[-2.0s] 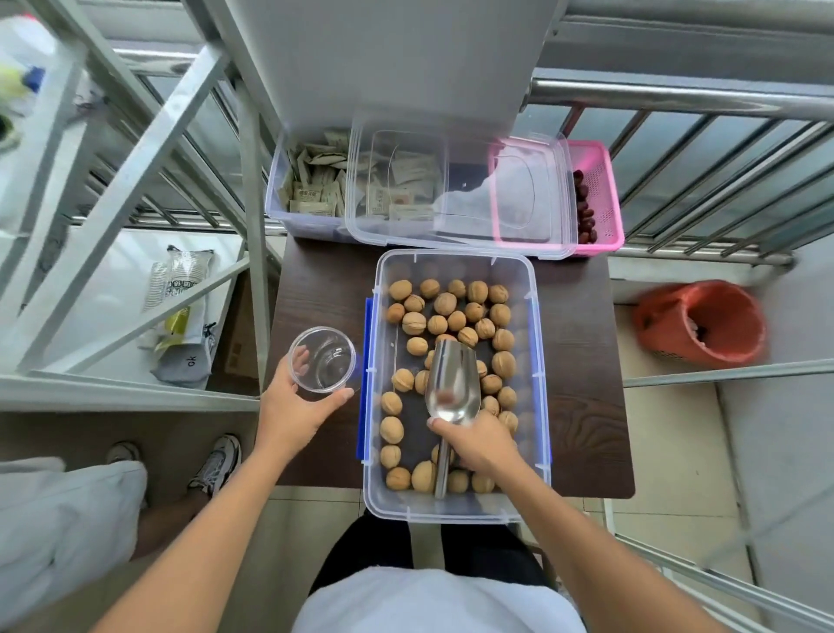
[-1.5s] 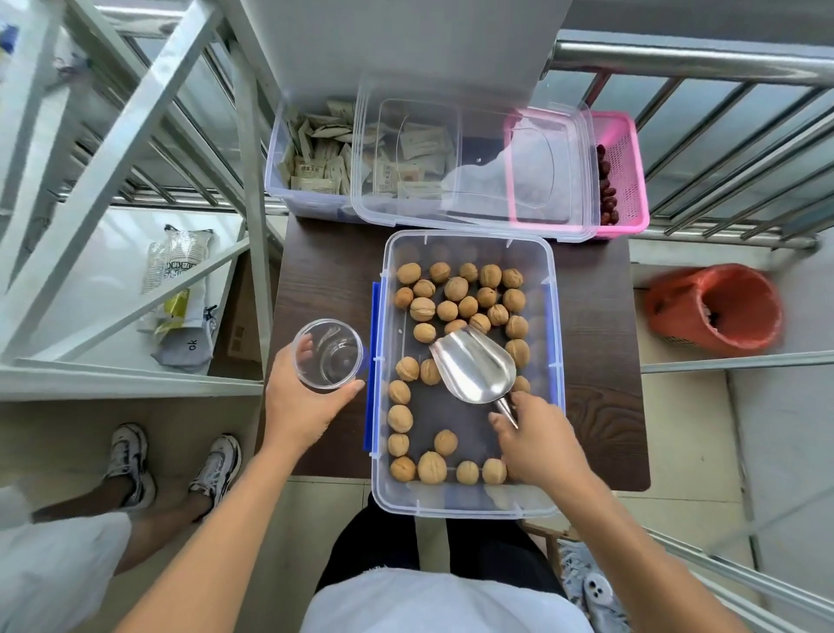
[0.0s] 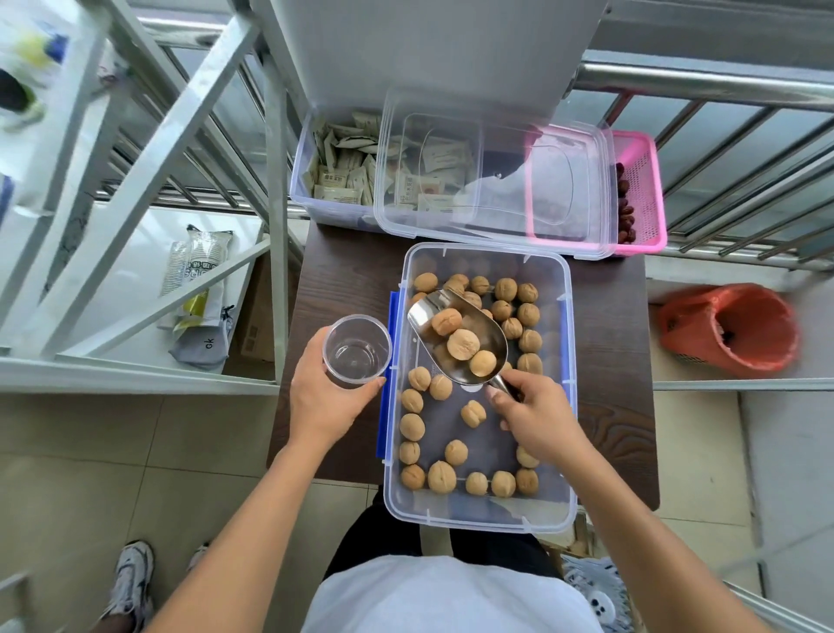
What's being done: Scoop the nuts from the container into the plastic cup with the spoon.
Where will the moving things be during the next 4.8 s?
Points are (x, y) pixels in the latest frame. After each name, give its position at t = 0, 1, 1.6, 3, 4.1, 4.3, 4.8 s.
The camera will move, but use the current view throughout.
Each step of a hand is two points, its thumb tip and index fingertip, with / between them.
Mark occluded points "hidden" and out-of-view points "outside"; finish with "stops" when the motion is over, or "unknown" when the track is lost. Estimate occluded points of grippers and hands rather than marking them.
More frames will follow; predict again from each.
clear plastic cup: (356, 351) (356, 353) (348, 348) (354, 360) (351, 356) (337, 350) (356, 352)
metal scoop: (461, 341) (462, 330) (501, 380) (473, 338) (436, 355) (486, 351) (504, 417)
walnut: (446, 321) (340, 350) hidden hidden hidden hidden hidden
walnut: (463, 345) (354, 354) (352, 342) (358, 356) hidden hidden hidden
walnut: (483, 363) (364, 373) hidden hidden hidden hidden hidden
walnut: hidden hidden hidden (455, 305) (356, 348) hidden hidden
walnut: hidden hidden hidden (485, 348) (340, 352) (335, 355) (351, 366)
right hand: (490, 388)/(496, 405) (502, 368)/(523, 392) (527, 400)/(541, 421) (498, 380)/(499, 406) (486, 376)/(524, 411) (524, 369)/(542, 403) (545, 423)/(543, 432)

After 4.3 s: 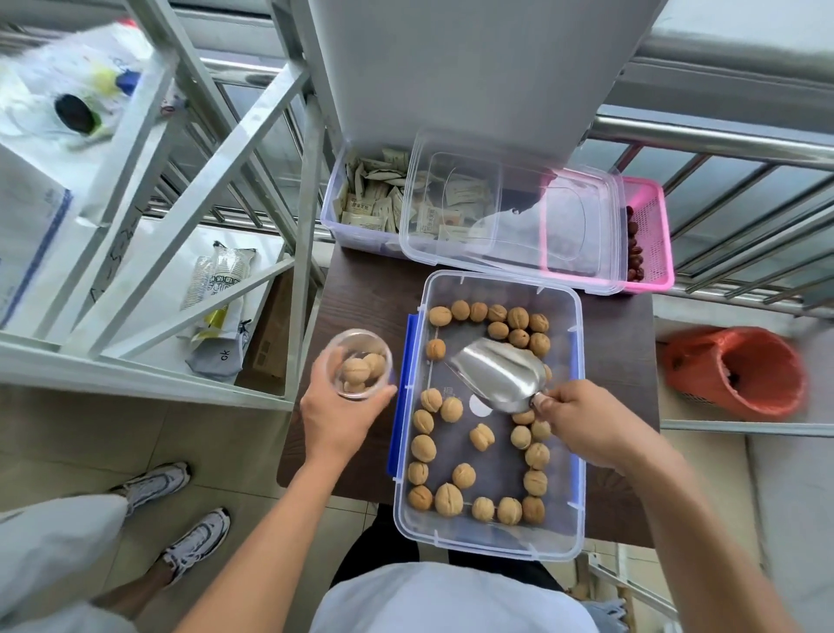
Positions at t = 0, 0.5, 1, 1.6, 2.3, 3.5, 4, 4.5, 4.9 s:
clear plastic cup: (357, 365) (376, 369) (373, 376) (373, 378) (373, 382) (376, 383) (364, 373) (370, 376) (371, 374)
metal scoop: (500, 375) (513, 441) (464, 379) (468, 362) (485, 368) (473, 387) (535, 431) (529, 411) (512, 375)
walnut: (354, 371) (371, 381) (368, 389) (368, 391) (367, 395) hidden hidden hidden hidden
walnut: (431, 399) (431, 399) (434, 353) (448, 347) (493, 389) hidden hidden hidden hidden
walnut: (451, 409) (451, 409) (452, 339) (457, 328) (481, 360) hidden hidden hidden hidden
left hand: (398, 394)/(357, 343) (409, 394)/(368, 341) (406, 405)/(369, 353) (406, 407)/(371, 355) (406, 409)/(368, 357) (405, 409)/(366, 362) (399, 400)/(355, 348) (407, 404)/(363, 351) (407, 402)/(362, 350)
right hand: (536, 393)/(553, 427) (554, 449)/(552, 459) (488, 405)/(493, 420) (484, 388)/(488, 409) (514, 403)/(525, 429) (518, 406)/(540, 441) (572, 442)/(578, 456) (555, 437)/(553, 446) (533, 409)/(530, 418)

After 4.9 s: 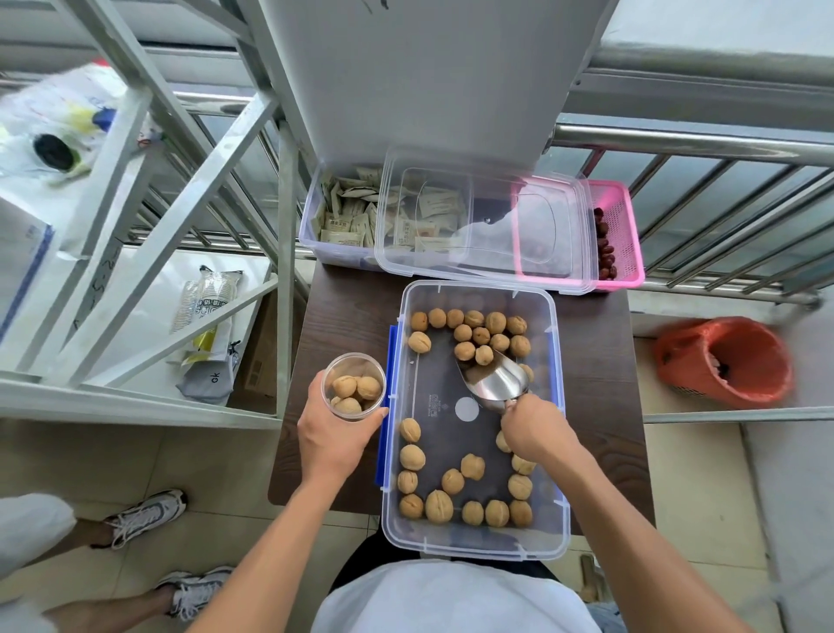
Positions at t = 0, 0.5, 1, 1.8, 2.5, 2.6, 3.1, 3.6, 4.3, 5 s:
clear plastic cup: (353, 386) (353, 385) (353, 382) (352, 384) (353, 387) (352, 387) (357, 392) (361, 394) (337, 373) (349, 374)
metal scoop: (494, 378) (485, 359) (480, 345) (485, 367) (481, 365) (478, 362) (414, 405) (435, 402) (503, 412) (471, 346)
walnut: (481, 335) (478, 332) (479, 326) (470, 333) (465, 332) (467, 340) (381, 390) hidden hidden hidden
walnut: (483, 355) (487, 349) (490, 341) (479, 353) (480, 353) (488, 362) (412, 405) hidden hidden hidden
walnut: (464, 351) (467, 341) (471, 336) (460, 347) (438, 375) (438, 375) (438, 375) (438, 375) (438, 375) (456, 337)
left hand: (390, 411)/(343, 363) (388, 411)/(338, 367) (389, 410)/(342, 361) (387, 409)/(336, 365) (386, 415)/(335, 371) (387, 415)/(340, 370) (386, 416)/(356, 374) (387, 420)/(342, 368) (371, 394)/(311, 353) (387, 403)/(344, 352)
right hand: (515, 411)/(514, 420) (499, 388)/(495, 401) (501, 376)/(494, 386) (503, 398)/(501, 415) (506, 398)/(511, 423) (507, 400)/(515, 425) (460, 418)/(495, 449) (484, 413)/(516, 446) (531, 429)/(542, 449) (482, 376)/(487, 386)

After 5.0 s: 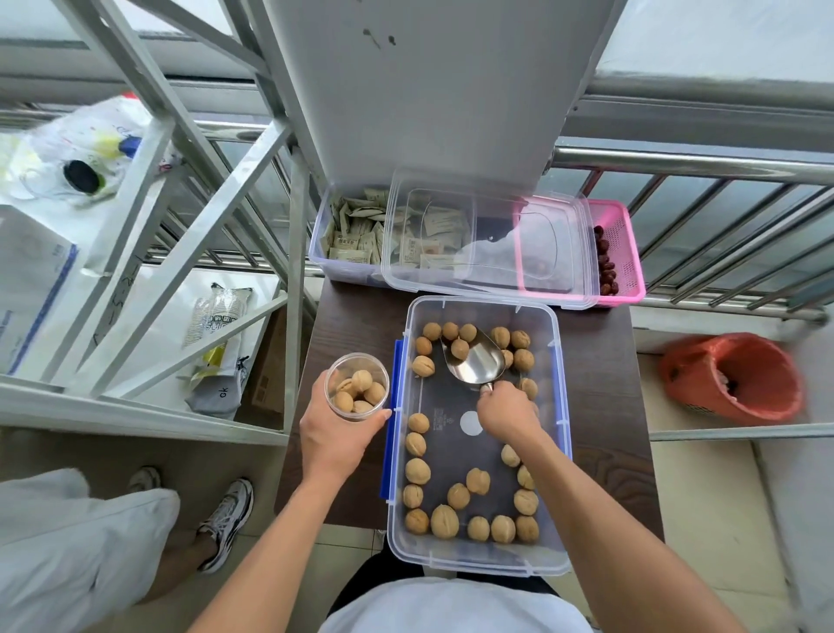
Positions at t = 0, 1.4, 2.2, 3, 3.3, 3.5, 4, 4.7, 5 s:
clear plastic cup: (356, 386) (364, 390) (328, 379) (340, 379) (337, 390) (336, 390) (346, 388) (357, 388) (344, 385)
metal scoop: (476, 360) (427, 417) (491, 401) (452, 385) (450, 375) (447, 376) (455, 368) (419, 391) (460, 381)
walnut: (460, 348) (390, 473) hidden hidden hidden hidden hidden hidden hidden
walnut: (450, 332) (403, 403) hidden hidden hidden hidden hidden hidden hidden
walnut: (468, 333) (408, 423) hidden hidden hidden hidden hidden hidden hidden
walnut: (422, 367) (422, 367) (422, 367) (422, 367) (430, 355) (431, 354) (432, 342) (359, 380) (357, 375)
left hand: (393, 415)/(351, 365) (390, 409)/(361, 379) (375, 401)/(322, 367) (379, 400)/(321, 370) (376, 410)/(322, 380) (374, 411)/(322, 379) (384, 411)/(332, 376) (388, 412)/(350, 380) (378, 408)/(326, 372)
right hand: (487, 389)/(492, 400) (473, 435)/(506, 469) (526, 418)/(542, 451) (473, 409)/(478, 433) (469, 405)/(470, 426) (466, 407)/(464, 424) (481, 403)/(483, 429) (466, 398)/(508, 423) (503, 393)/(537, 424)

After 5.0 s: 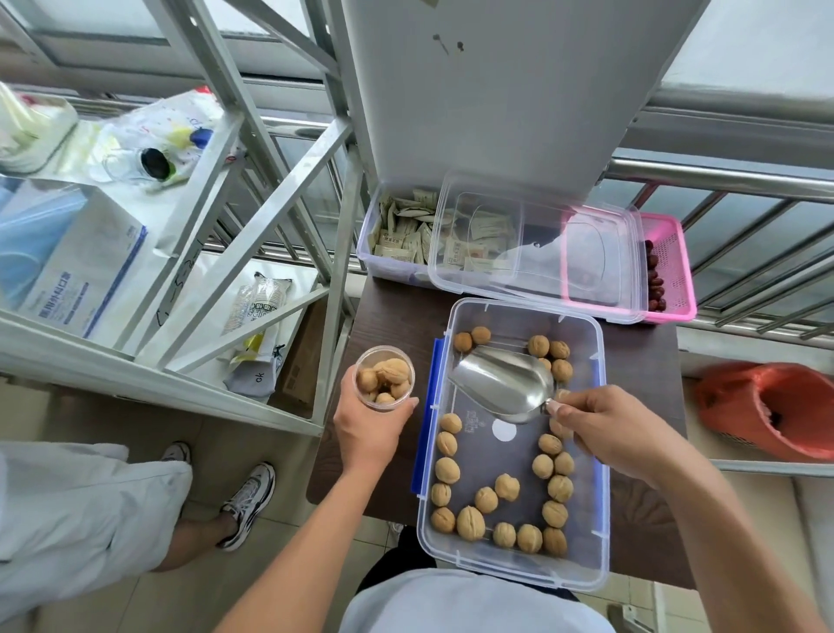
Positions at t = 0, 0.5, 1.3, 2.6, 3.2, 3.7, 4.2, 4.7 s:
clear plastic cup: (384, 378) (364, 374) (396, 389) (399, 382) (402, 383) (388, 374) (401, 380) (401, 384)
metal scoop: (504, 384) (527, 410) (521, 413) (512, 374) (460, 395) (533, 402) (557, 449) (543, 374)
walnut: (463, 342) (463, 342) (463, 342) (506, 370) (391, 382) hidden hidden hidden
walnut: (481, 335) (481, 335) (481, 335) (528, 386) (414, 389) hidden hidden hidden
walnut: (538, 346) (538, 346) (538, 346) (538, 346) (538, 346) (538, 346) (538, 346) (513, 341)
walnut: (541, 367) (541, 367) (541, 367) (541, 367) (541, 367) (541, 367) (541, 367) (524, 355)
left hand: (415, 404)/(367, 365) (409, 389)/(353, 367) (426, 416)/(383, 369) (429, 413)/(396, 364) (428, 404)/(403, 366) (420, 403)/(376, 355) (433, 411)/(391, 365) (437, 413)/(393, 363)
right hand: (548, 400)/(582, 435) (559, 427)/(569, 455) (553, 432)/(565, 462) (554, 410)/(561, 439) (515, 404)/(547, 435) (587, 421)/(612, 451) (601, 468)/(587, 478) (559, 403)/(560, 415)

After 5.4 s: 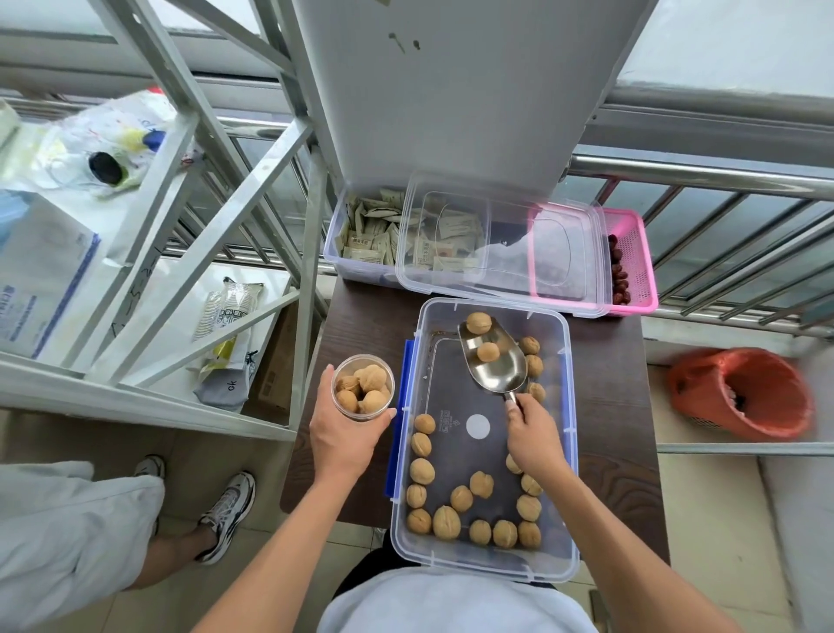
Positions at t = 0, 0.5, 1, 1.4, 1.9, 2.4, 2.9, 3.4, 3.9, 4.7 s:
metal scoop: (494, 358) (506, 357) (477, 369) (425, 396) (420, 405) (425, 411) (416, 401) (491, 381) (453, 416) (458, 366)
walnut: (478, 322) (508, 355) (481, 367) (425, 391) (369, 390) hidden hidden hidden hidden hidden
walnut: (487, 352) (516, 379) (491, 392) (445, 412) (417, 409) hidden hidden hidden hidden hidden
walnut: (424, 424) (424, 424) (424, 424) (424, 424) (424, 424) (424, 424) (424, 424) (424, 424) (440, 367) (436, 343)
walnut: (421, 445) (421, 445) (421, 445) (421, 445) (421, 445) (421, 445) (421, 445) (421, 445) (428, 384) (433, 360)
left hand: (396, 416)/(334, 366) (401, 422)/(355, 373) (402, 423)/(362, 381) (402, 421)/(369, 382) (399, 412)/(365, 376) (395, 408)/(367, 375) (400, 413)/(370, 376) (402, 426)/(365, 377) (401, 428)/(364, 381) (402, 418)/(367, 369)
right hand: (511, 401)/(508, 421) (523, 403)/(518, 424) (515, 410)/(520, 436) (478, 418)/(503, 446) (472, 420)/(501, 447) (477, 417)/(515, 442) (467, 413)/(495, 444) (525, 403)/(539, 435) (487, 442)/(492, 466) (476, 400)/(483, 401)

